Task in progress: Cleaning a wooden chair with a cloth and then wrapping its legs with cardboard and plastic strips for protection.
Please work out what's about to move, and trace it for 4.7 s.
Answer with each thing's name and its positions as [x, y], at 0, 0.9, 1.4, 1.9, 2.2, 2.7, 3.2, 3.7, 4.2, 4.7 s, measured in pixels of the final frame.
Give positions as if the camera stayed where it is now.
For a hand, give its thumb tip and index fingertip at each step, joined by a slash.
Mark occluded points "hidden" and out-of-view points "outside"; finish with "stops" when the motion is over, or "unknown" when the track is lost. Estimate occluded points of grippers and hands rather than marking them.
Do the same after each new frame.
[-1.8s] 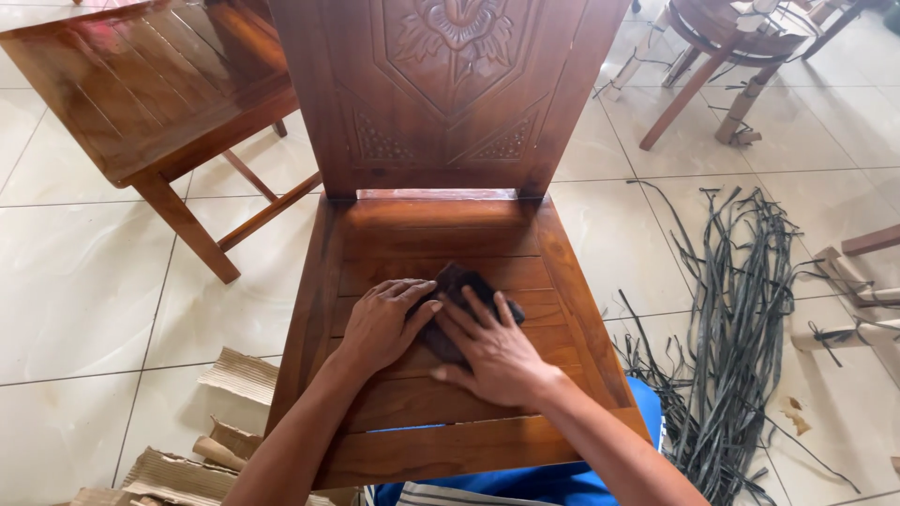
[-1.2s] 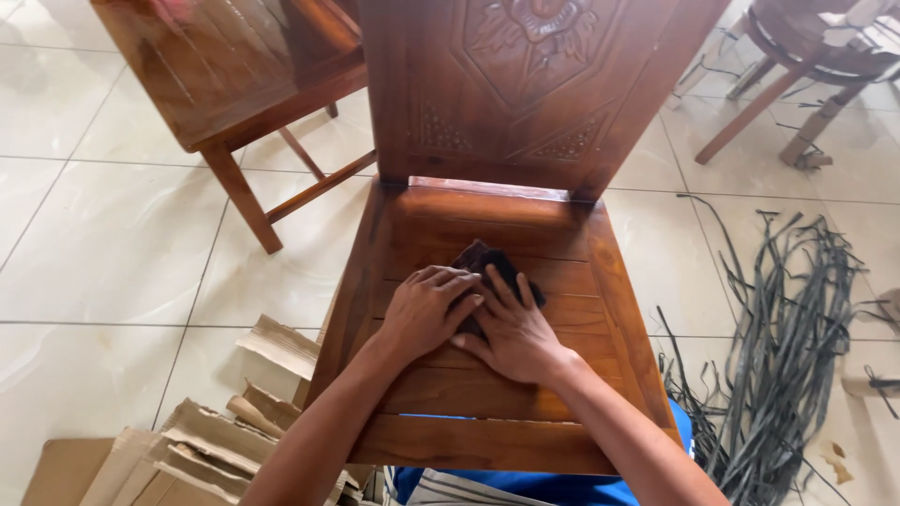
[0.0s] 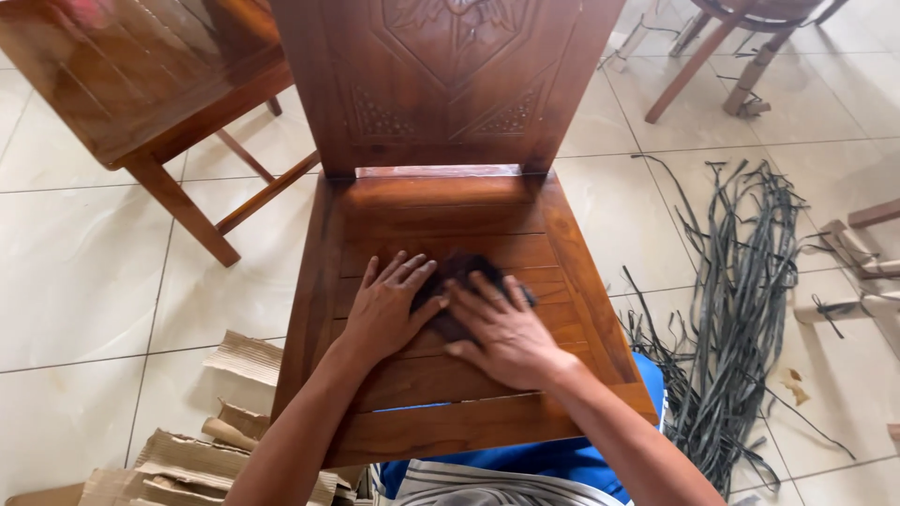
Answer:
dark purple cloth: [471, 291] [558, 275] [574, 306] [578, 319] [590, 326] [541, 349] [533, 306] [337, 340] [380, 385] [595, 359]
left hand: [445, 300]/[434, 262] [467, 326]/[461, 274] [465, 339]/[457, 285] [468, 335]/[458, 286] [468, 318]/[456, 284] [462, 309]/[457, 289] [346, 369]/[340, 352] [253, 373]/[256, 349] [308, 371]/[295, 345] [469, 414]/[455, 379]
right hand: [452, 352]/[450, 301] [517, 302]/[546, 263] [545, 348]/[563, 300] [554, 372]/[564, 317] [571, 378]/[581, 322] [517, 412]/[520, 342] [500, 348]/[511, 292] [308, 408]/[311, 333] [388, 447]/[352, 395] [593, 412]/[581, 356]

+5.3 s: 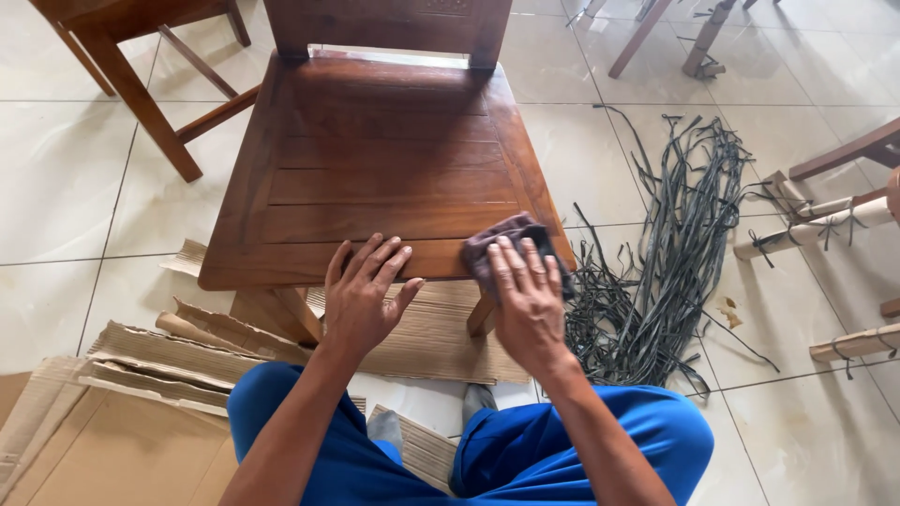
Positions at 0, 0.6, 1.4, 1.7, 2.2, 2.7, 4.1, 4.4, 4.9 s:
dark purple cloth: [513, 253] [475, 326] [442, 313] [432, 309] [401, 315] [400, 329] stops
curled cardboard piece: [228, 332] [228, 332] [228, 332] [228, 332] [228, 332] [228, 332] [231, 317] [246, 323] [298, 351]
left hand: [421, 279]/[409, 251] [475, 303]/[481, 293] [460, 332]/[462, 326] [424, 350]/[426, 333] [396, 367]/[394, 352] [385, 326]/[380, 311] [321, 366]/[313, 362] [329, 369]/[330, 368] [374, 404]/[376, 404]
right hand: [501, 297]/[491, 246] [488, 353]/[471, 326] [456, 342]/[450, 334] [439, 326]/[435, 305] [398, 336]/[400, 309] [427, 291]/[421, 285] [378, 374]/[376, 364] stops

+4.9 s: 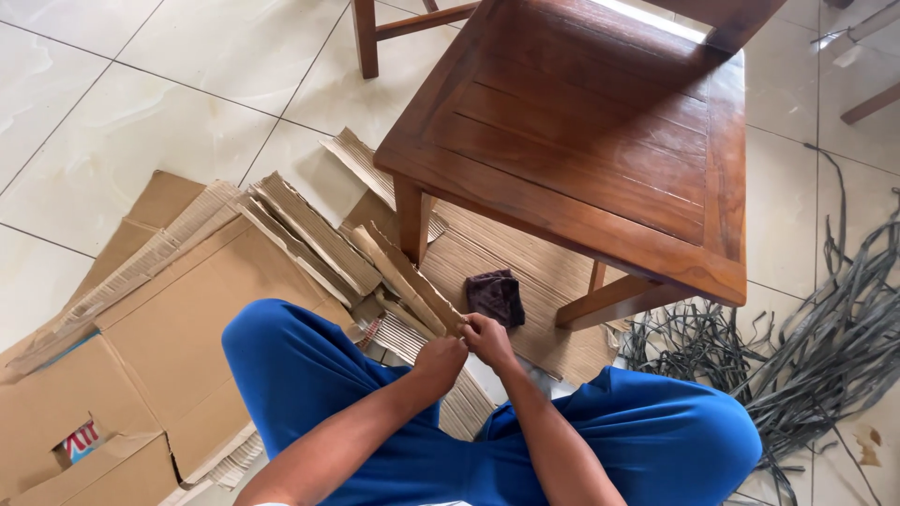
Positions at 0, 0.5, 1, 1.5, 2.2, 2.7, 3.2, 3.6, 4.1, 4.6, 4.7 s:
dark purple cloth: [495, 298] [495, 298] [495, 298] [495, 298] [495, 298] [495, 298] [495, 298] [494, 305] [469, 324] [466, 321] [461, 323]
curled cardboard piece: [408, 281] [452, 292] [624, 334] [698, 319] [666, 295] [655, 305] [639, 322] [640, 323] [633, 323] stops
left hand: [451, 358]/[453, 358] [466, 350]/[465, 335] [590, 353]/[612, 309] [644, 344]/[637, 312] [646, 311]/[627, 290] [635, 326]/[629, 301] [577, 331]/[581, 307] [498, 359]/[500, 336] [474, 367]/[472, 356] [471, 338]/[473, 336] [470, 339]/[467, 340]
right hand: [462, 327]/[459, 321] [504, 293]/[508, 295] [671, 348]/[663, 326] [717, 310]/[705, 300] [645, 310]/[691, 276] [619, 300]/[655, 288] [617, 310]/[639, 288] [613, 308]/[638, 285] [614, 299]/[646, 285] [615, 301]/[643, 285] [624, 300]/[647, 286]

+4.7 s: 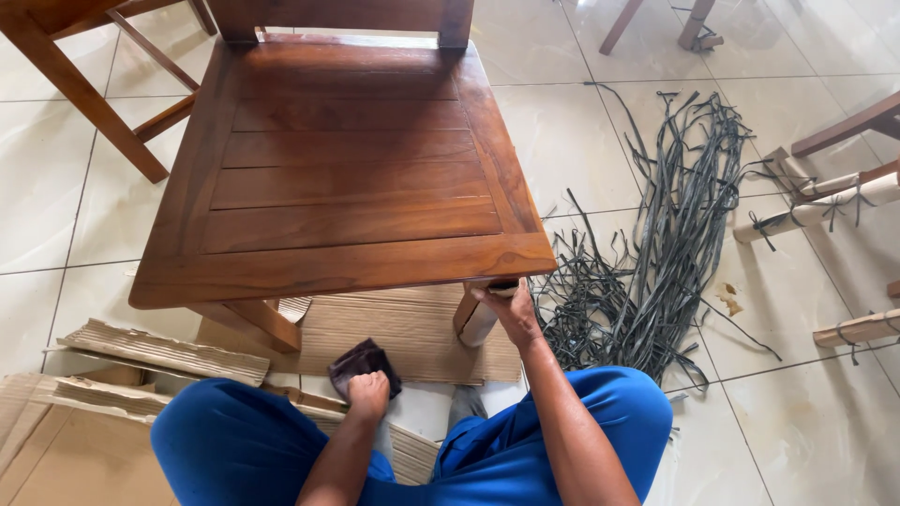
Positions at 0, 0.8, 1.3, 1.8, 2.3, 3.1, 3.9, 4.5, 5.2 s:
dark purple cloth: [364, 372] [324, 385] stops
wooden chair with carved back: [347, 135] [348, 137] [342, 129] [346, 112] [338, 119] [312, 123] [323, 122] stops
curled cardboard piece: [481, 319] [481, 320] [479, 310] [472, 283] [452, 296] [396, 322] [405, 302] [410, 308] [404, 294]
left hand: [380, 383]/[378, 385] [380, 319]/[312, 301] [401, 310]/[331, 281] [384, 264]/[322, 224] [362, 263]/[302, 217] [312, 258]/[268, 210] [426, 319]/[387, 268] [426, 315]/[387, 271] [423, 310]/[382, 263]
right hand: [477, 296]/[494, 272] [470, 295]/[482, 278] [472, 289]/[478, 277] [456, 255]/[485, 232] [444, 260]/[471, 245] [379, 314]/[429, 279] [388, 317]/[401, 287] [419, 321]/[419, 291] [406, 305]/[434, 265]

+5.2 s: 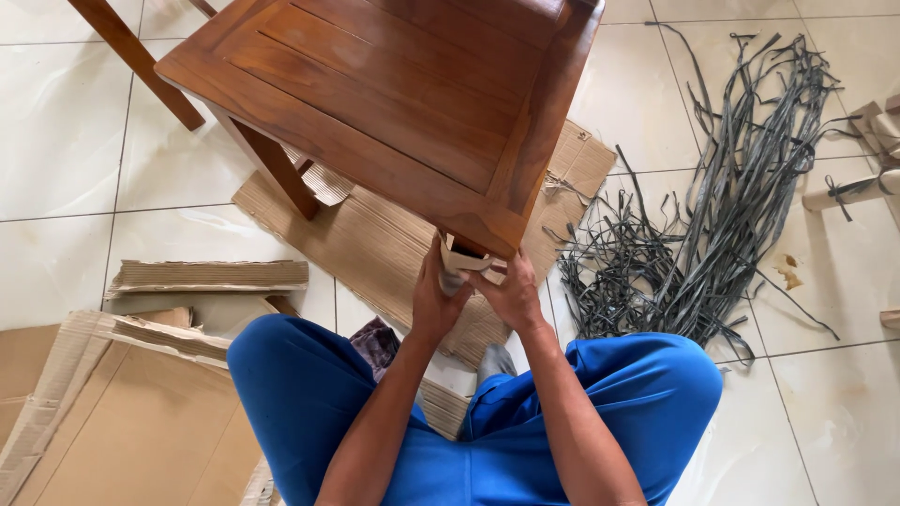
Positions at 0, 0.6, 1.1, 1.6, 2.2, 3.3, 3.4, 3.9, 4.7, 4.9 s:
curled cardboard piece: [460, 266] [460, 271] [456, 269] [451, 274] [448, 273] [456, 271] [459, 270] [460, 270] [452, 290] [455, 290]
dark plastic strip: hidden hidden hidden hidden [575, 316] [525, 265] [522, 258] [480, 277] [449, 263] [449, 268]
left hand: [480, 282]/[437, 235] [480, 278]/[458, 240] [481, 279]/[455, 254] [483, 277]/[442, 241] [478, 280]/[440, 248] [486, 274]/[444, 243] [486, 278]/[454, 247] [487, 285]/[465, 247] [443, 264]/[442, 262] [448, 268]/[445, 268]
right hand: [461, 276]/[490, 234] [450, 274]/[471, 269] [473, 296]/[479, 260] [527, 345]/[539, 336] [565, 333]/[566, 324] [526, 270]/[526, 266] [519, 260]/[520, 256] [447, 285]/[453, 263] [465, 288]/[468, 269] [475, 288]/[463, 287]

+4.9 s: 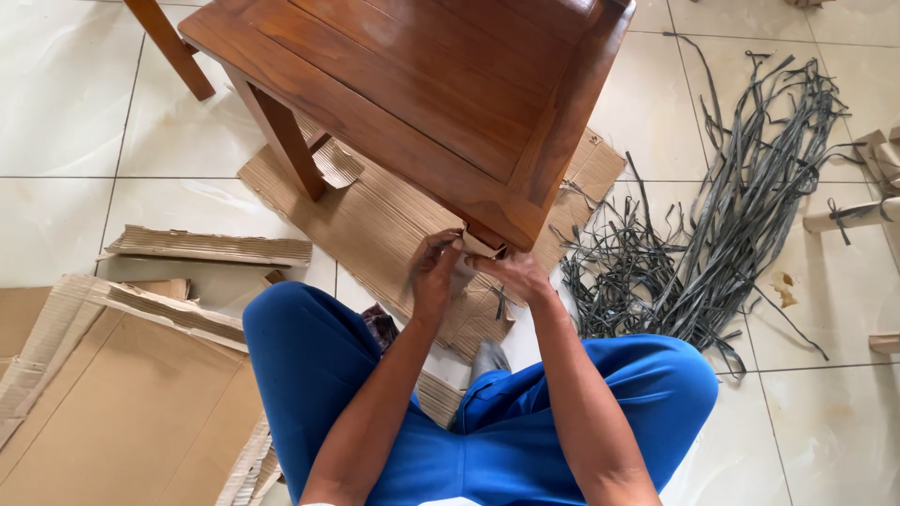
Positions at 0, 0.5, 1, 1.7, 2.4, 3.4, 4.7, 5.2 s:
dark plastic strip: [461, 243] [456, 248] [463, 249] [477, 277] [473, 275] [480, 274] [476, 269] [484, 268]
left hand: [461, 243]/[458, 242] [467, 248]/[461, 249] [468, 251]/[464, 255] [480, 284]/[479, 283] [477, 291]/[480, 287] [479, 290]/[477, 294] [471, 286]/[476, 272] [473, 280]/[467, 281]
right hand: [483, 267]/[473, 264] [482, 259]/[507, 238] [508, 260]/[504, 265] [480, 301]/[478, 302] [474, 266]/[473, 274] [489, 285]/[484, 282] [484, 284]/[478, 280] [509, 268]/[506, 264]

